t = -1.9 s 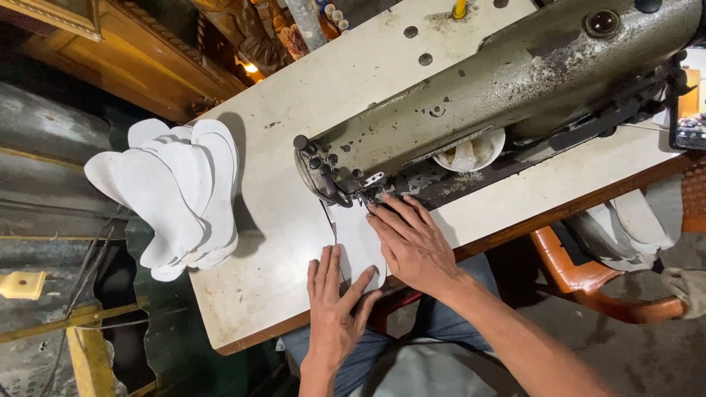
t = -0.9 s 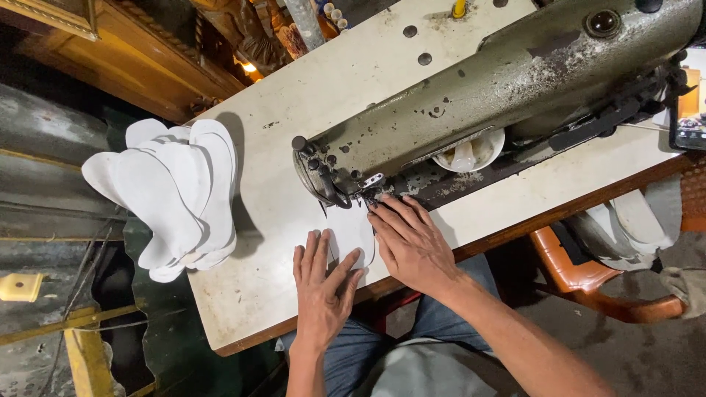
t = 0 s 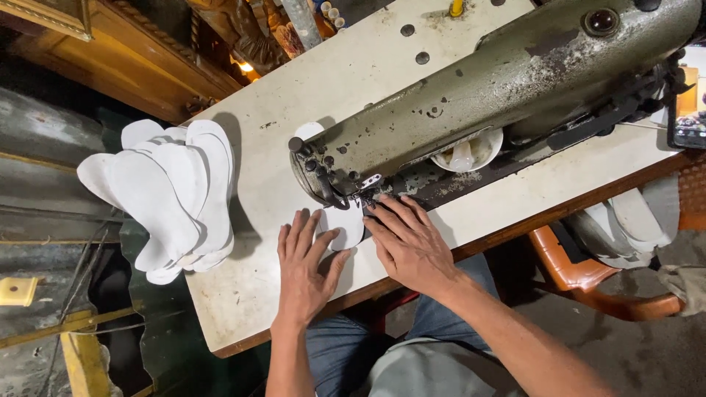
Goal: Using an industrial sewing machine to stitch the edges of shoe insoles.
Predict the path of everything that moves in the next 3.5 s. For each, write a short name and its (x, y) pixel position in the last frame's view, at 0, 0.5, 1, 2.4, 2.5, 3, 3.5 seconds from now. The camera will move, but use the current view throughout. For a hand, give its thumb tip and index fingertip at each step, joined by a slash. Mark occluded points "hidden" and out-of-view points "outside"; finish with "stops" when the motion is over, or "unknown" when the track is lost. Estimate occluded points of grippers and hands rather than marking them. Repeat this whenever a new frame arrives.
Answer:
white shoe insole: (332, 192) (327, 183) (318, 175) (295, 219) (295, 220) (329, 245) (337, 248)
left hand: (350, 253)/(340, 233) (350, 243)/(329, 203) (350, 233)/(327, 191) (353, 249)/(325, 220) (353, 250)/(326, 221) (358, 272)/(328, 246) (365, 313)/(347, 293)

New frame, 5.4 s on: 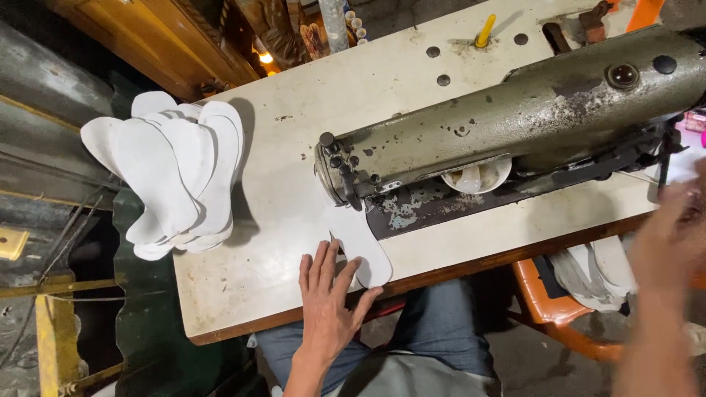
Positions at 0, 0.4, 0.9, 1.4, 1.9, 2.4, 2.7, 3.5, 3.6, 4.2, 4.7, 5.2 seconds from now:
white shoe insole: (355, 234) (359, 231) (358, 225) (360, 218) (356, 209) (350, 195) (348, 189) (354, 181) (356, 180) (347, 174) (344, 167) (343, 162)
left hand: (381, 288)/(360, 261) (387, 280)/(361, 252) (387, 272)/(357, 237) (381, 267)/(357, 234) (370, 261)/(354, 231) (366, 256)/(347, 221) (363, 254)/(343, 212) (363, 244)/(344, 208) (362, 243)/(344, 206) (352, 239)/(340, 203) (351, 232)/(338, 198) (354, 227)/(340, 186)

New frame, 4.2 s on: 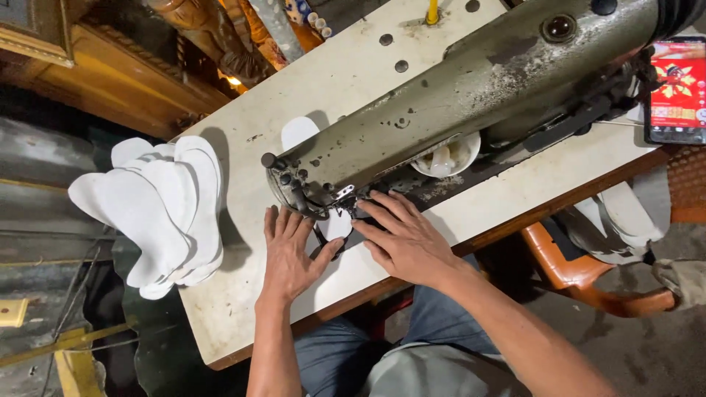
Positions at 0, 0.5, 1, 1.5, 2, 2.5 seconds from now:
white shoe insole: (319, 182) (315, 176) (311, 172) (301, 176) (285, 190) (281, 225)
left hand: (339, 244)/(321, 211) (337, 237)/(319, 206) (337, 232)/(316, 195) (337, 231)/(309, 196) (334, 239)/(306, 211) (333, 257)/(304, 236)

